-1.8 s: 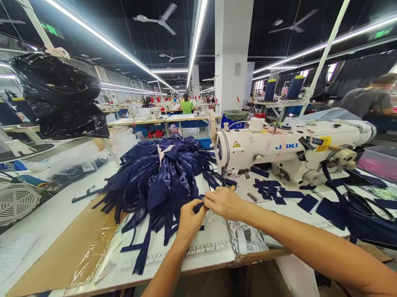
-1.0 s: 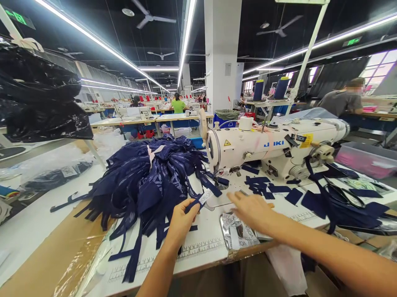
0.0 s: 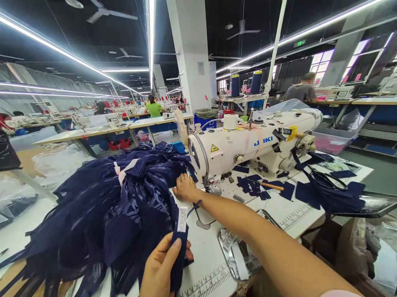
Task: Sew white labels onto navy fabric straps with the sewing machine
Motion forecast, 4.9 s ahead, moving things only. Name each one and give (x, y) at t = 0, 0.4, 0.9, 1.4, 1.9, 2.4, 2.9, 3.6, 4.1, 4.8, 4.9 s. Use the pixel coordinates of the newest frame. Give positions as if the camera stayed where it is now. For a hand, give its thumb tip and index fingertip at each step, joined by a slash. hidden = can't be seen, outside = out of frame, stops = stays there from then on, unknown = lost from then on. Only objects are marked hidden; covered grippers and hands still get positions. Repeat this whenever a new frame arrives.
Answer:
navy fabric strap: (179, 250) (187, 249) (214, 218) (217, 202) (215, 197) (216, 201) (211, 197) (216, 198) stops
white printed label: (182, 219) (190, 212) (207, 199) (204, 193) hidden hidden hidden hidden hidden hidden hidden
left hand: (185, 238)/(185, 242) (183, 229)/(193, 230) unknown
right hand: (173, 189)/(178, 180) (201, 214)/(197, 213) (209, 229)/(209, 218) (229, 211)/(220, 204) (226, 194)/(223, 190) (220, 200)/(219, 203) (218, 204)/(215, 204) (224, 198)/(218, 205) (227, 197)/(223, 205) (223, 197)/(221, 203) (221, 199)/(218, 201)

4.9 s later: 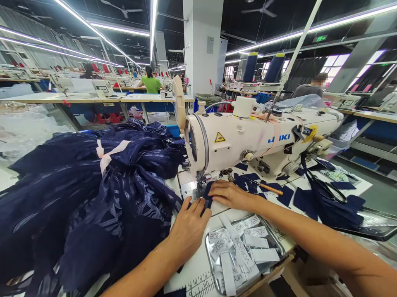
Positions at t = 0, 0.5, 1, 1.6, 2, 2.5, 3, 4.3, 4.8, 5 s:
right hand: (214, 197)/(209, 199) (216, 196)/(217, 202) (211, 201)/(213, 205) (214, 197)/(211, 202) (212, 196)/(205, 202) stops

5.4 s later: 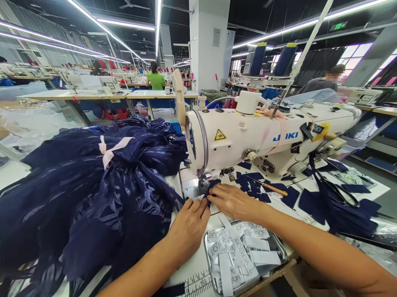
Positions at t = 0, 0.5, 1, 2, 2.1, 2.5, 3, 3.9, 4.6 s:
navy fabric strap: (210, 191) (204, 194) (203, 194) (202, 195) (202, 195) (203, 194) (202, 191) (200, 186) (201, 186)
left hand: (198, 219)/(207, 210) (194, 206)/(198, 205) (198, 209)/(204, 194) (201, 206)/(204, 192) (201, 206)/(203, 192) (202, 203)/(203, 190) (202, 202)/(204, 189) (190, 205)/(205, 194) (187, 201)/(202, 192)
right hand: (215, 202)/(209, 201) (215, 197)/(210, 196) (215, 190)/(208, 191) (215, 189)/(205, 189) (215, 189)/(205, 189) (215, 186)/(205, 186) (214, 185)/(204, 184) (212, 201)/(205, 191) (211, 201)/(204, 189)

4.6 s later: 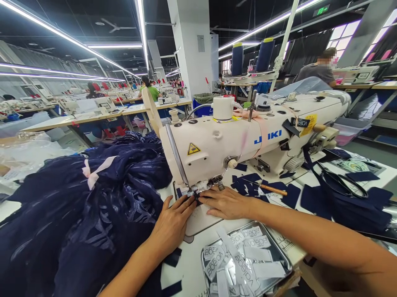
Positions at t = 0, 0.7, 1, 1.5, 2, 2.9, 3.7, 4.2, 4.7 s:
navy fabric strap: (195, 198) (191, 195) (186, 193) (186, 193) stops
navy fabric strap: hidden hidden hidden hidden hidden hidden (195, 220) (193, 225) (182, 223)
left hand: (182, 216)/(198, 204) (182, 209)/(193, 196) (180, 208)/(188, 198) (182, 206)/(188, 200) (130, 231)/(137, 224) (141, 268)/(152, 265) (202, 221)/(192, 229) (201, 227)/(194, 234) (189, 227)/(187, 227)
right hand: (207, 213)/(199, 200) (206, 199)/(202, 192) (206, 199)/(205, 194) (208, 199)/(206, 193) (220, 183)/(220, 185) (222, 207)/(220, 209) (245, 239)/(241, 235) (256, 218)/(259, 226) (203, 226)/(202, 219)

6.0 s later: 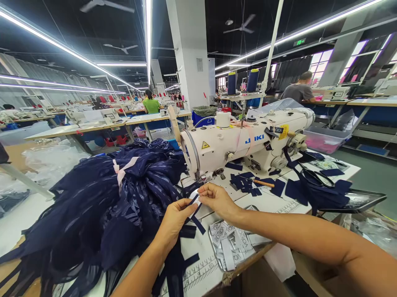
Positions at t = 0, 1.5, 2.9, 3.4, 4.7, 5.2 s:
navy fabric strap: (194, 206) (200, 190) (205, 200) (207, 200) (207, 197) (207, 197)
left hand: (201, 205)/(199, 206) (207, 199)/(206, 203) (205, 203)/(203, 208) (208, 207)/(206, 213) (205, 201)/(205, 204) (205, 201)/(204, 207)
right hand: (197, 200)/(199, 193) (230, 166)/(227, 167) (216, 193)/(216, 194) (209, 196)/(209, 199) (210, 196)/(215, 198) (210, 196)/(214, 199)

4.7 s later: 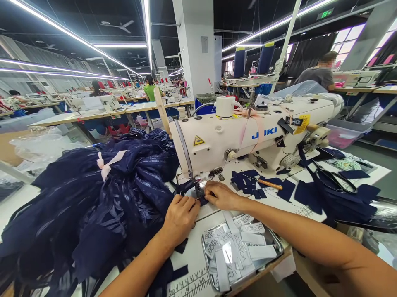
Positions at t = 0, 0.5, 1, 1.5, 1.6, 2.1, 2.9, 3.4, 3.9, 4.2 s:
navy fabric strap: (202, 199) (202, 199) (202, 200) (200, 198) (200, 196) (201, 193) (200, 189) (193, 190) stops
left hand: (199, 205)/(199, 207) (199, 205)/(198, 210) (199, 206)/(198, 211) (194, 215)/(197, 217) (197, 212)/(200, 214) (198, 207)/(204, 208) (200, 199)/(204, 202) (182, 200)/(191, 199) (193, 201)/(199, 195) (196, 196)/(198, 197)
right hand: (206, 197)/(211, 200) (206, 198)/(210, 202) (207, 203)/(203, 204) (210, 201)/(204, 200) (211, 197)/(203, 197) (211, 193)/(201, 192) (210, 189)/(200, 188) (209, 199)/(203, 194) stops

